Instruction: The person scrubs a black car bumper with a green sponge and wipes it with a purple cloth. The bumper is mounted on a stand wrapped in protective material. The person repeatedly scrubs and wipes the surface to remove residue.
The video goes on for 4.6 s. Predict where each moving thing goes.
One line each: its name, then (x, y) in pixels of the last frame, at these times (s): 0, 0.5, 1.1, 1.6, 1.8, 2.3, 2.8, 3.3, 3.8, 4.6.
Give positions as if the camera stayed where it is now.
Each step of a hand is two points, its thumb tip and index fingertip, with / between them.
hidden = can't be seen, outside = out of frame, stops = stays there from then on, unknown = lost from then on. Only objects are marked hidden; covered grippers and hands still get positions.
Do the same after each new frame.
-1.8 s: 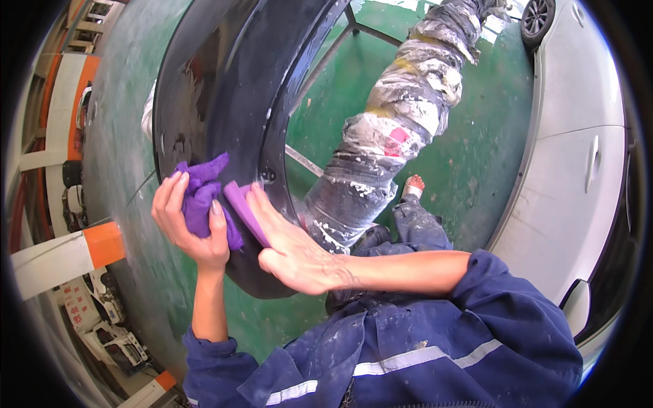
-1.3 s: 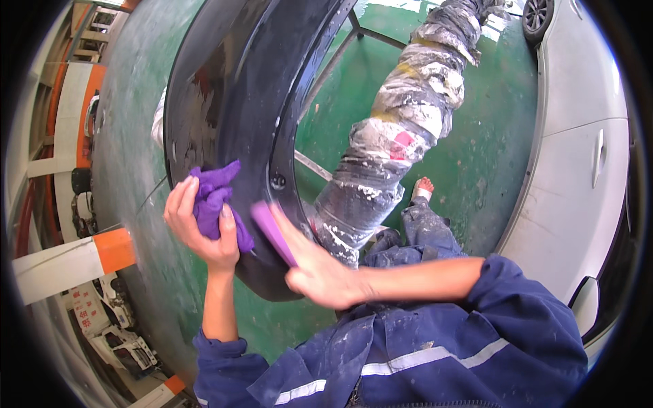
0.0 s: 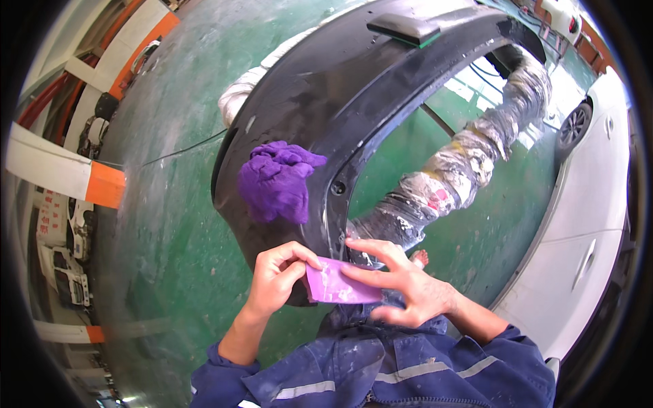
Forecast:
pinkish-purple sandpaper sheet: (342, 283) (314, 254) (305, 219) (306, 210) (307, 232) (310, 236) (310, 236) (311, 231) (312, 234) (309, 252)
left hand: (303, 265)/(316, 264) (293, 197)/(277, 151) (284, 202)/(267, 159) (285, 200)/(269, 157) (284, 199)/(270, 157) (286, 195)/(273, 153) stops
right hand: (374, 315)/(345, 271) (313, 280)/(324, 234) (307, 247)/(317, 205) (310, 235)/(321, 194) (313, 251)/(320, 212) (315, 256)/(321, 220) (312, 256)/(319, 220) (315, 248)/(318, 218) (317, 249)/(320, 221) (313, 282)/(315, 243)

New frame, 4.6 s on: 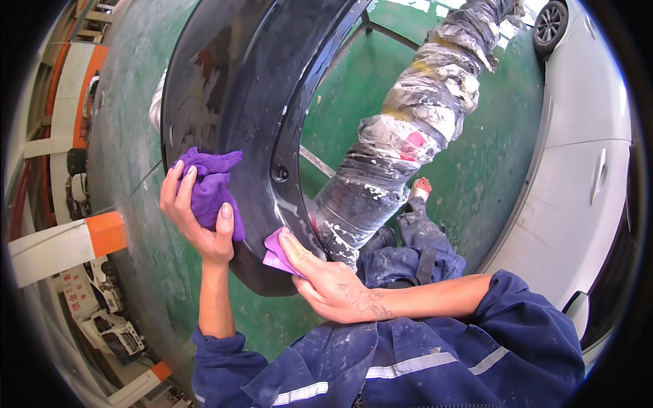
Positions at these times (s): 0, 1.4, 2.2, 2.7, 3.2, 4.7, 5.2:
purple cloth: (210, 189) (232, 166) (207, 189) stops
pinkish-purple sandpaper sheet: (281, 252) (302, 176) (260, 134) (237, 110) (239, 128) (243, 159) (247, 159)
left hand: (227, 205)/(190, 168) (243, 190)/(206, 158) (375, 265)/(362, 275) (295, 271)/(302, 261) (292, 270)/(306, 268) stops
right hand: (297, 283)/(284, 238) (319, 178)/(301, 162) (288, 165)/(264, 180) (272, 158)/(259, 167) (277, 176)/(265, 183) (286, 196)/(274, 204) (286, 186)/(270, 192)

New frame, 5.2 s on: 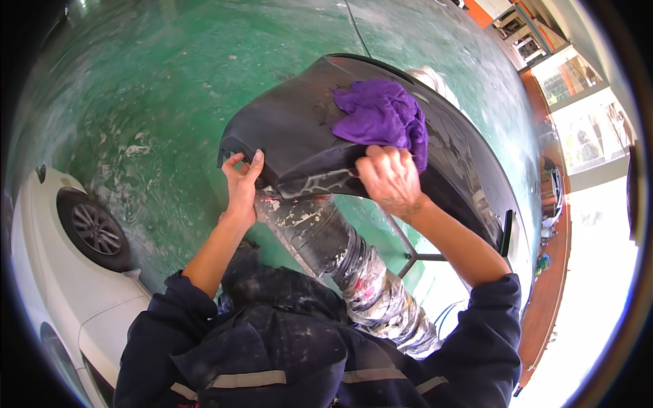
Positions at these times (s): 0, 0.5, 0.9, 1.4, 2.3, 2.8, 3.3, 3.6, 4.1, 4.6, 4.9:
purple cloth: (383, 116) (383, 116) (383, 116) (383, 116) (383, 116) (383, 116) (383, 116) (383, 116) (383, 116) (393, 127) (379, 124)
pinkish-purple sandpaper sheet: (392, 163) (391, 166) hidden hidden hidden hidden (389, 179) (346, 225) (316, 256) (314, 164) (303, 157)
left hand: (258, 152)/(242, 155) (261, 152)/(245, 157) (267, 156)/(251, 156) (274, 153)/(257, 157) (272, 158)/(256, 158) (261, 162)/(244, 160) (252, 159)/(240, 158) (272, 233)/(266, 186) (310, 248)/(314, 241) (373, 148)/(417, 140) (356, 147)/(374, 153)
right hand: (355, 181)/(355, 167) (344, 184)/(343, 171) (357, 184)/(358, 175) (361, 176)/(362, 169) (342, 180)/(341, 175) (356, 185)/(357, 174) (333, 190)/(334, 177) (333, 210)/(356, 216) (313, 262)/(341, 231) (298, 167)/(332, 174) (276, 153)/(316, 166)

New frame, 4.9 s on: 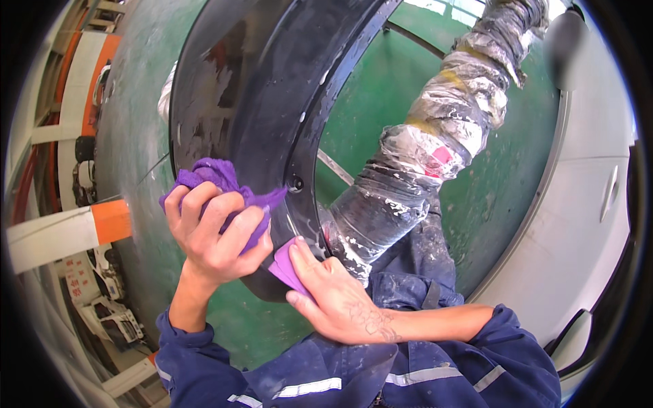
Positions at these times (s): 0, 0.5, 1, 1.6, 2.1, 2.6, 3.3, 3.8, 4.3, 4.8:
purple cloth: (222, 199) (214, 209) (205, 213) (197, 193) (198, 186) (193, 185) (187, 191) (185, 191) (181, 194) (183, 205)
pinkish-purple sandpaper sheet: (290, 267) (288, 264) (273, 246) (280, 244) (287, 243) (271, 227) (279, 242) (267, 228) (287, 271) (284, 263)
left hand: (257, 226)/(253, 212) (244, 244)/(238, 230) (242, 257)/(227, 236) (222, 200)/(197, 176) (222, 191)/(201, 171) (220, 189)/(199, 170) (214, 195)/(191, 174) (213, 194)/(191, 176) (209, 197)/(187, 176) (212, 211)/(186, 190)
right hand: (293, 298)/(296, 248) (295, 294)/(295, 241) (286, 278)/(287, 224) (296, 267)/(289, 217) (301, 275)/(296, 227) (293, 267)/(289, 222) (304, 287)/(293, 234) (300, 281)/(287, 226) (312, 297)/(297, 248) (304, 296)/(292, 248)

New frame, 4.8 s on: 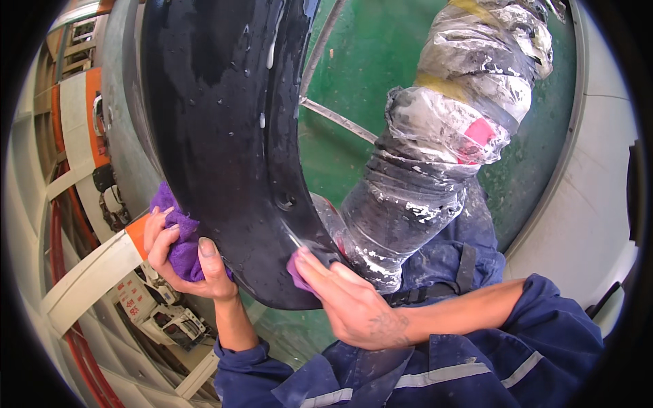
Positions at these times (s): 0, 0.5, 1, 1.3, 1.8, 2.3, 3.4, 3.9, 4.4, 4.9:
purple cloth: (182, 237) (176, 235) (175, 235) (174, 238) (170, 236) (170, 239) (170, 242) (169, 247) stops
pinkish-purple sandpaper sheet: (299, 271) (292, 255) (283, 249) (295, 261) (282, 253) (278, 251) (281, 254) (280, 253) (271, 247) (280, 259)
left hand: (206, 242)/(173, 229) (200, 240)/(168, 225) (196, 238)/(163, 224) (199, 240)/(164, 227) (195, 240)/(161, 225) (196, 242)/(161, 227) stops
right hand: (328, 298)/(303, 257) (325, 289)/(298, 245) (320, 283)/(292, 239) (327, 292)/(299, 247) (320, 289)/(292, 241) (313, 288)/(289, 240) (321, 278)/(290, 239) (315, 284)/(286, 245) (306, 286)/(280, 234) (311, 289)/(284, 238)

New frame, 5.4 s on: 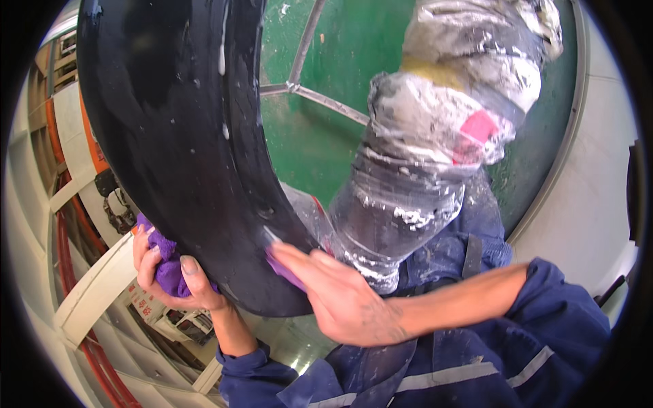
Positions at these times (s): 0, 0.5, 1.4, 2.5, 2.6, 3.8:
purple cloth: (166, 263) (165, 261) (169, 254) (242, 272) (249, 274) (264, 305)
pinkish-purple sandpaper sheet: (282, 266) (273, 261) (267, 262) (293, 157) (297, 152) (280, 305)
left hand: (187, 258)/(153, 246) (188, 259)/(155, 247) (189, 254)/(159, 244) (282, 275)/(270, 275) (286, 275)/(275, 276) (267, 307)/(280, 301)
right hand: (315, 297)/(287, 253) (309, 290)/(279, 248) (297, 306)/(285, 267) (282, 159)/(276, 130) (288, 148)/(280, 123) (275, 299)/(233, 268)

